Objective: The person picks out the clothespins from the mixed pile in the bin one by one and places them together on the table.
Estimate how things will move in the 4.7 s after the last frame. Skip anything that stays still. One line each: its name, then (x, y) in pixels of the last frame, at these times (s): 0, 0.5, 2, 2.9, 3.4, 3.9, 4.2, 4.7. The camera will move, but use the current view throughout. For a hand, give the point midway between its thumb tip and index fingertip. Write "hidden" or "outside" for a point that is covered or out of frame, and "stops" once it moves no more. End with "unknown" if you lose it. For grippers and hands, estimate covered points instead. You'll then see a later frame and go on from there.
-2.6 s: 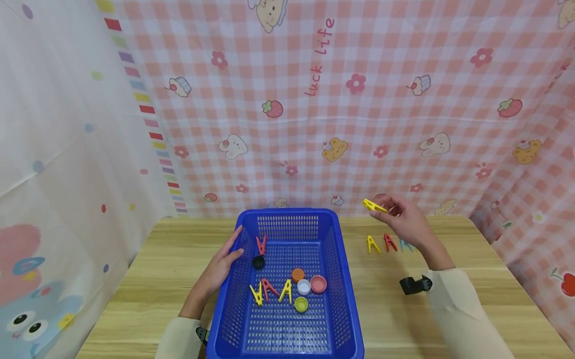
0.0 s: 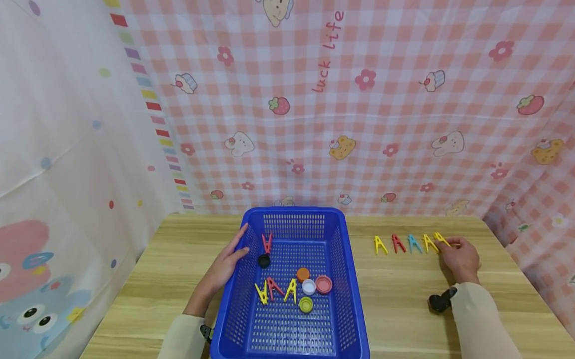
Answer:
right hand: (434, 239) (433, 240) (441, 235) (389, 187) (327, 181) (274, 226) (270, 251) (286, 276)

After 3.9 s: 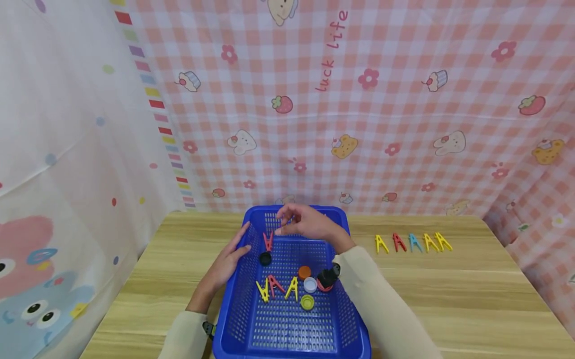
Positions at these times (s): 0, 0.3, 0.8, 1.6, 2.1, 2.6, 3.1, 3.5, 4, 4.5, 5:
yellow clothespin: (292, 288) (292, 288) (292, 288) (291, 287) (286, 276) (286, 274) (285, 273) (285, 273) (283, 268) (282, 265) (282, 264)
right hand: (276, 224) (271, 249) (288, 274) (291, 280) (284, 267) (280, 273) (280, 273) (281, 273) (280, 269) (280, 266) (280, 264)

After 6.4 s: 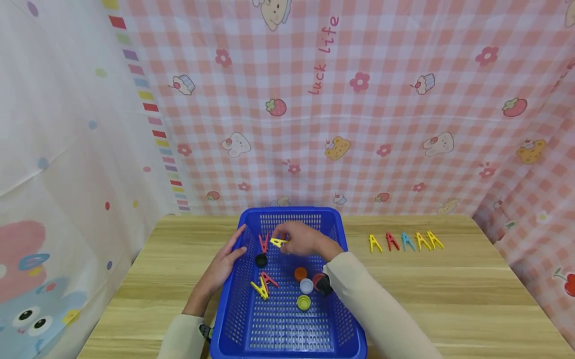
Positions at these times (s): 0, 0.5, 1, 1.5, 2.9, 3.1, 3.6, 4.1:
yellow clothespin: (279, 242) (291, 230) (307, 225) (331, 220) (378, 249) (379, 253) stops
right hand: (276, 243) (287, 231) (301, 226) (324, 222) (369, 248) (371, 253) stops

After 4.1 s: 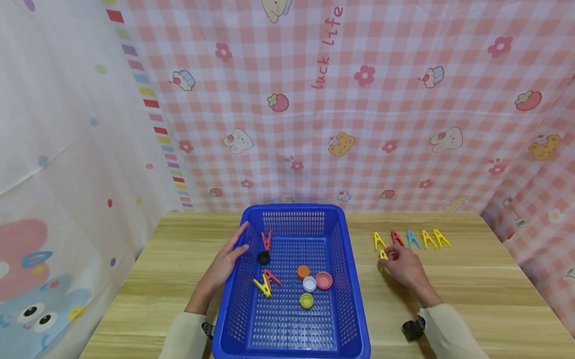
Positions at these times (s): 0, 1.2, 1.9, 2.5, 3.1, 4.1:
right hand: (377, 254) (377, 255) (377, 249) (361, 215) (325, 199) (264, 231)

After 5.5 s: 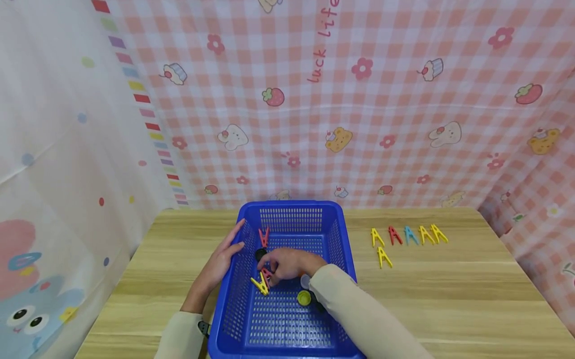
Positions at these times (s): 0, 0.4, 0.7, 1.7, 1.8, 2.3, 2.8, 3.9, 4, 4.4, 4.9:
red clothespin: (267, 274) (268, 273) (269, 276) (273, 275) (273, 275) (270, 272) (270, 268) (275, 285) (275, 285) (275, 285) (272, 282)
right hand: (264, 273) (264, 276) (265, 278) (270, 277) (270, 276) (269, 275) (268, 270) (268, 259) (268, 262) (268, 278) (271, 279)

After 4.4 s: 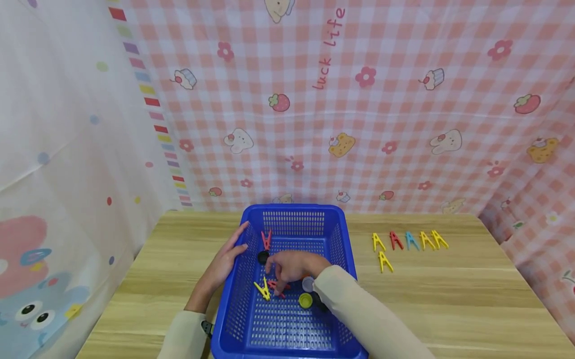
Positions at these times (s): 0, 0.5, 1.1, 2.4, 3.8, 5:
red clothespin: (276, 286) (274, 283) (272, 274) (290, 242) (369, 230) (401, 252)
right hand: (270, 279) (273, 281) (273, 272) (287, 241) (362, 228) (395, 250)

